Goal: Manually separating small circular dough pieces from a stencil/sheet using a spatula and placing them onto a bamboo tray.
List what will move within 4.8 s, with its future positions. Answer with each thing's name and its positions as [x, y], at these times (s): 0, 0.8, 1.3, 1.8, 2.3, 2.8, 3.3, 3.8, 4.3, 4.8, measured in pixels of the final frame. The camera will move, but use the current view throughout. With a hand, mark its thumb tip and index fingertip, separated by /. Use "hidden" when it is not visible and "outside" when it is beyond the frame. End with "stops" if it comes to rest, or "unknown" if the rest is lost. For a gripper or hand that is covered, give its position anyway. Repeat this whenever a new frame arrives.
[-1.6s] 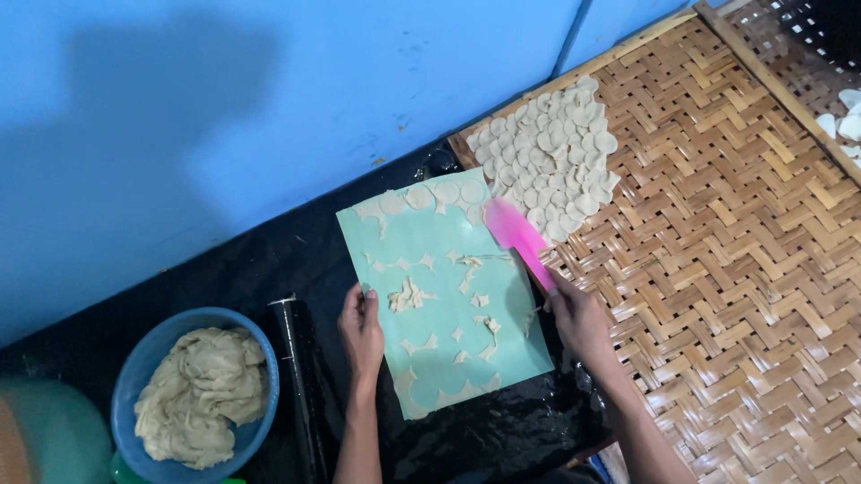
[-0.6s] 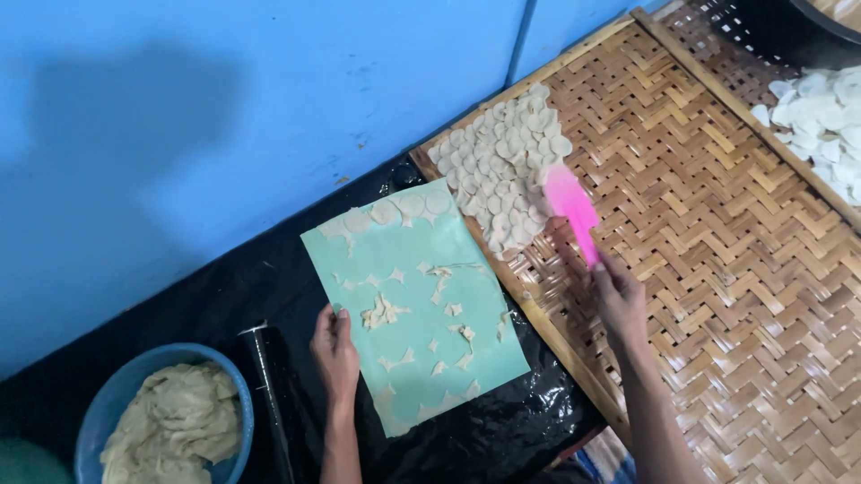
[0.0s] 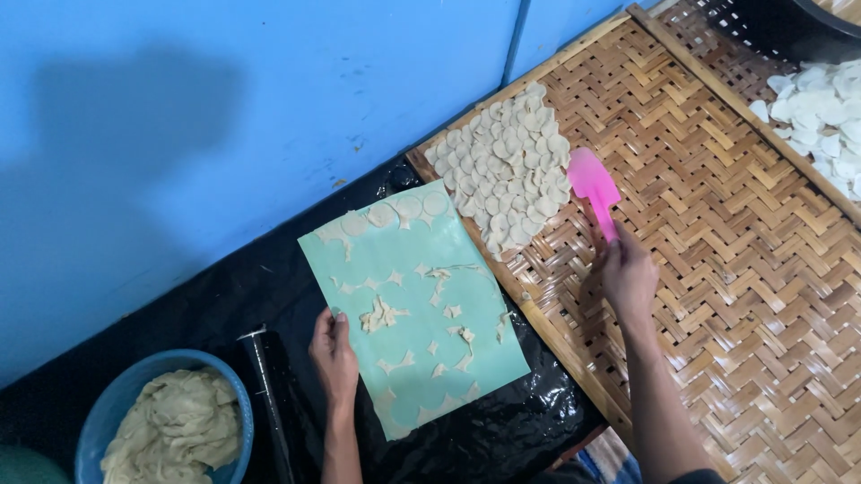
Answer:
pink plastic spatula: [597, 191] [485, 227] [477, 227] [463, 228] [477, 230] [466, 244] [453, 236] [411, 299] [405, 309] [405, 313]
small round dough piece: [435, 204] [435, 204] [435, 204] [423, 201] [428, 214] [426, 215] [423, 198] [361, 279] [353, 295] [352, 302]
left hand: [340, 316]/[341, 303] [335, 318]/[343, 305] [334, 319]/[341, 305] [334, 319]/[340, 305] [333, 320]/[340, 306] [334, 318]/[341, 306] [332, 318]/[339, 306] [345, 310]/[328, 287] [343, 313]/[352, 308] [347, 316]/[355, 308]
right hand: [615, 242]/[616, 223] [519, 279]/[515, 253] [509, 276]/[505, 254] [506, 281]/[497, 264] [514, 281]/[510, 263] [495, 288]/[494, 271] [491, 288]/[478, 272] [468, 329]/[448, 321] [465, 337]/[448, 329] [463, 340]/[446, 331]

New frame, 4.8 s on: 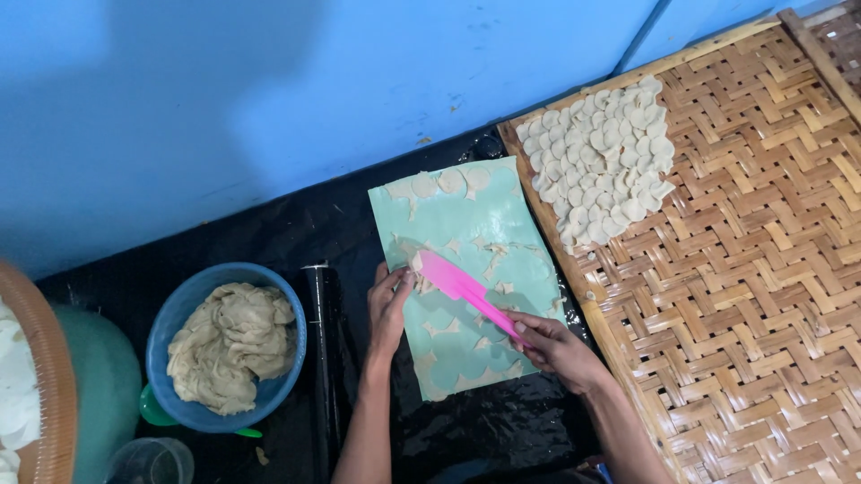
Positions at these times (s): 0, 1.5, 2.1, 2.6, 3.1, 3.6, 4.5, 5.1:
pink plastic spatula: [465, 288] [479, 269] [438, 244] [420, 250] [420, 248] [461, 208] [680, 127] [669, 141]
small round dough piece: [418, 263] [429, 281] [429, 281] [433, 286] [437, 284] hidden hidden hidden
left hand: [412, 275]/[420, 270] [418, 283]/[418, 284] [420, 290]/[423, 287] [425, 297]/[426, 294] [426, 301]/[427, 298] [427, 290]/[426, 288] [430, 284]/[428, 276] [427, 289]/[427, 278]
right hand: [519, 328]/[502, 316] [528, 320]/[510, 305] [462, 296]/[462, 292] [436, 291]/[435, 288] [437, 286]/[438, 293] [479, 258]/[481, 260] [694, 172]/[690, 177] [694, 186]/[696, 167]

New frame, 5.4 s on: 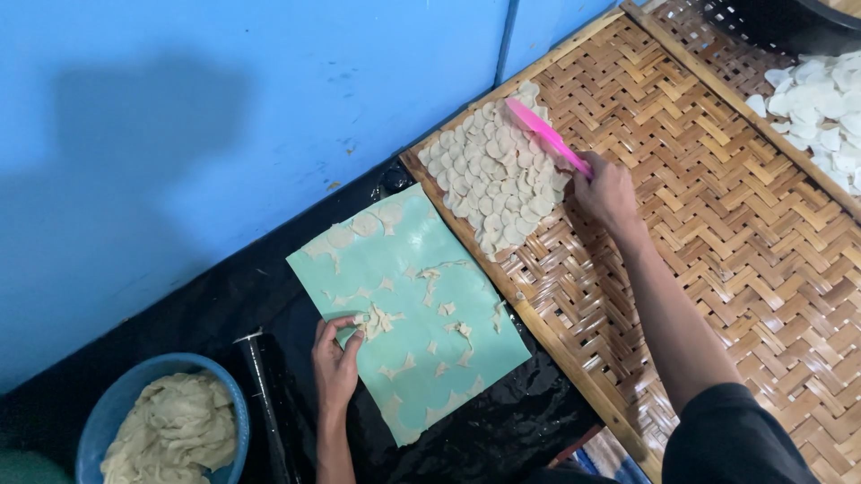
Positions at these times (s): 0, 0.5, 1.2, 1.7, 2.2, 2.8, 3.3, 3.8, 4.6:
pink plastic spatula: [546, 134] [559, 124] [572, 116] [394, 314] [392, 322] [399, 338] [390, 316] [453, 260] [431, 237]
left hand: [360, 332]/[358, 320] [360, 332]/[357, 320] [357, 332]/[356, 317] [348, 327]/[354, 312] [348, 329]/[352, 309] [345, 328]/[350, 307] [347, 329]/[351, 308] [340, 327]/[308, 304] [334, 326]/[328, 304]
right hand: [585, 171]/[578, 158] [586, 167]/[572, 163] [592, 168]/[591, 164] [456, 360]/[440, 324] [458, 374]/[437, 333] [455, 382]/[430, 342] [448, 371]/[431, 329] [486, 311]/[483, 292] [465, 280]/[464, 274]

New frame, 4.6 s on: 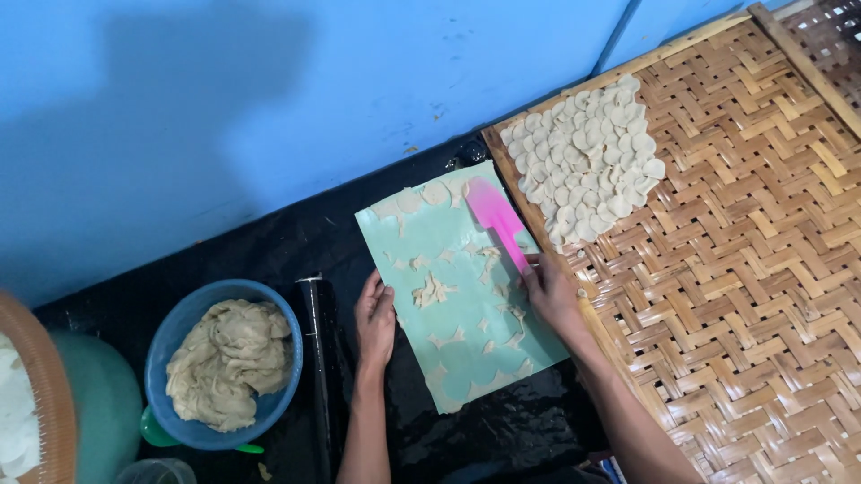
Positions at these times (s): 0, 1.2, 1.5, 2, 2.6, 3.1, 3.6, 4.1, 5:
pink plastic spatula: [499, 219] [456, 279] [456, 278] [510, 246] [706, 180] [724, 185] [473, 270] [456, 277] [469, 215]
small round dough piece: [460, 187] [410, 254] [415, 253] [471, 211] [670, 141] [664, 146] stops
left hand: [390, 287]/[387, 264] [421, 284]/[410, 273] [409, 279]/[406, 277] [405, 276]/[404, 272] [409, 277]/[406, 274] [408, 278]/[410, 274] [411, 276]/[408, 271] [395, 272]/[397, 258] [393, 280]/[381, 256]
right hand: [526, 269]/[525, 262] [499, 325]/[486, 327] [499, 325]/[486, 326] [549, 307]/[535, 302] [721, 232]/[724, 232] [742, 235]/[747, 233] [523, 320]/[520, 303] [503, 320]/[499, 305] [501, 258]/[499, 260]

